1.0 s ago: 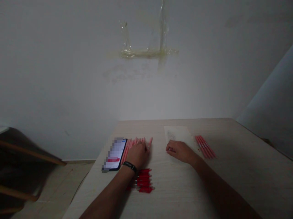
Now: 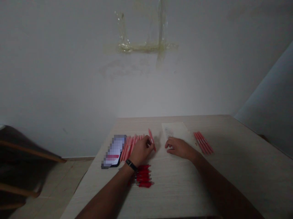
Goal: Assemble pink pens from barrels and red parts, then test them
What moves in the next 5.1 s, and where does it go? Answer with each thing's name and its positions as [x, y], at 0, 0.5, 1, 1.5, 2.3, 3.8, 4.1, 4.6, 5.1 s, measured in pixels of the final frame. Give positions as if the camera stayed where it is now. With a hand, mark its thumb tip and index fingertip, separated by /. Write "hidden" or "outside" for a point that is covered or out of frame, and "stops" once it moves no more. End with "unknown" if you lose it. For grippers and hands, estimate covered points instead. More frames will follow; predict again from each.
pink pen barrel: [152, 140] [154, 142] [156, 141] [158, 145] [158, 146] [158, 146] [158, 146] [159, 145] [156, 146]
left hand: [154, 144]/[152, 145] [158, 143]/[157, 144] [155, 140]/[153, 140] [157, 147]/[157, 147] [156, 146]/[156, 149] [156, 146]/[156, 147] stops
right hand: [169, 151]/[167, 149] [164, 146]/[164, 145] [166, 143]/[166, 145] [163, 146]/[164, 147] [161, 147]/[165, 147] [163, 144]/[164, 147] [163, 147]/[163, 145] [163, 148]/[163, 144] [159, 149]/[159, 145]

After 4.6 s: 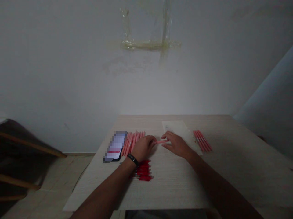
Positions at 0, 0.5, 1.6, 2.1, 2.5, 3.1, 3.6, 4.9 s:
pink pen barrel: [159, 142] [157, 142] [156, 143] [156, 143] [155, 142] [152, 140] [158, 147] [158, 153]
left hand: [156, 142]/[156, 143] [155, 143]/[156, 143] [155, 144]/[156, 143] [155, 144]/[156, 143] [156, 143]/[155, 143] [151, 142]/[152, 140] [158, 148]/[158, 149] [155, 145]/[158, 142]
right hand: [163, 144]/[163, 141] [159, 145]/[159, 141] [158, 145]/[159, 144] [158, 145]/[160, 144] [160, 145]/[157, 144] [163, 143]/[161, 143] [167, 140]/[164, 139] [161, 145]/[160, 145]

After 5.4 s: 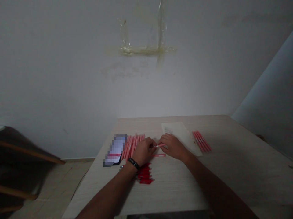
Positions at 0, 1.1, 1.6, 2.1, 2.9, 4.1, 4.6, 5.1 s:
pink pen grip section: [163, 145] [166, 142] [168, 142] [169, 140] [169, 142] [160, 146] stops
white pen refill: [157, 146] [158, 144] [159, 144] [158, 144] [159, 151] stops
right hand: [160, 147]/[160, 147] [166, 143]/[164, 143] [168, 143]/[166, 143] [170, 141]/[168, 141] [169, 143]/[166, 143] [160, 147]/[161, 147] stops

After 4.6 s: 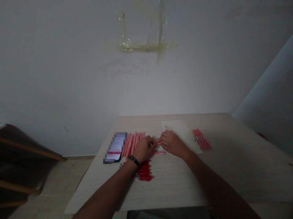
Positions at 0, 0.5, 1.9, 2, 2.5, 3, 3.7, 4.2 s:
left hand: [156, 144]/[157, 146] [155, 144]/[156, 146] [155, 143]/[156, 142] [155, 143]/[155, 143] [152, 141]/[152, 137] [157, 147]/[156, 147] [157, 157]/[159, 156] [157, 155]/[159, 153]
right hand: [161, 144]/[161, 144] [161, 144]/[162, 144] [160, 144]/[156, 141] [160, 144]/[157, 140] [162, 142]/[163, 142] [162, 144]/[163, 144] [163, 143]/[164, 142] [166, 148]/[166, 148]

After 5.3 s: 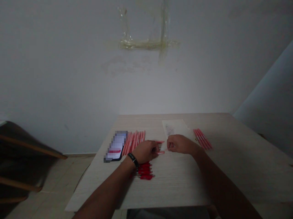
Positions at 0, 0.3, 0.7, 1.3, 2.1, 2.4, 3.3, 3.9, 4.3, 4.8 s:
left hand: [156, 155]/[157, 153] [156, 155]/[157, 154] [156, 155]/[158, 154] [156, 154]/[159, 152] [159, 155]/[159, 154] [160, 147]/[159, 147] [150, 145]/[151, 146] [150, 147]/[151, 146] [150, 142]/[150, 143] [144, 133]/[142, 136]
right hand: [171, 149]/[170, 148] [169, 145]/[168, 144] [167, 145]/[167, 145] [167, 153]/[166, 152] [171, 146]/[170, 146] [166, 147]/[165, 147] [168, 149]/[167, 149] [168, 149]/[167, 149] [167, 145]/[168, 146] [174, 135]/[174, 137]

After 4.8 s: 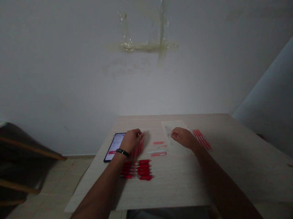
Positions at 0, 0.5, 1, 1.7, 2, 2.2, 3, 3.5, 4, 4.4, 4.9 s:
left hand: [144, 134]/[142, 137] [146, 133]/[143, 138] [144, 137]/[145, 137] [150, 144]/[151, 145] [150, 146]/[151, 146] [150, 146]/[151, 147] [155, 146]/[156, 147] [156, 147]/[158, 147] [159, 146]/[157, 144] [160, 156]/[160, 154] [160, 158]/[164, 159]
right hand: [173, 136]/[174, 138] [173, 136]/[173, 138] [172, 135]/[172, 137] [167, 145]/[166, 145] [168, 146]/[167, 145] [168, 146]/[167, 145] [165, 146]/[165, 146] [163, 147]/[163, 147] [161, 145]/[161, 146] [166, 141]/[165, 141] [166, 141]/[166, 141]

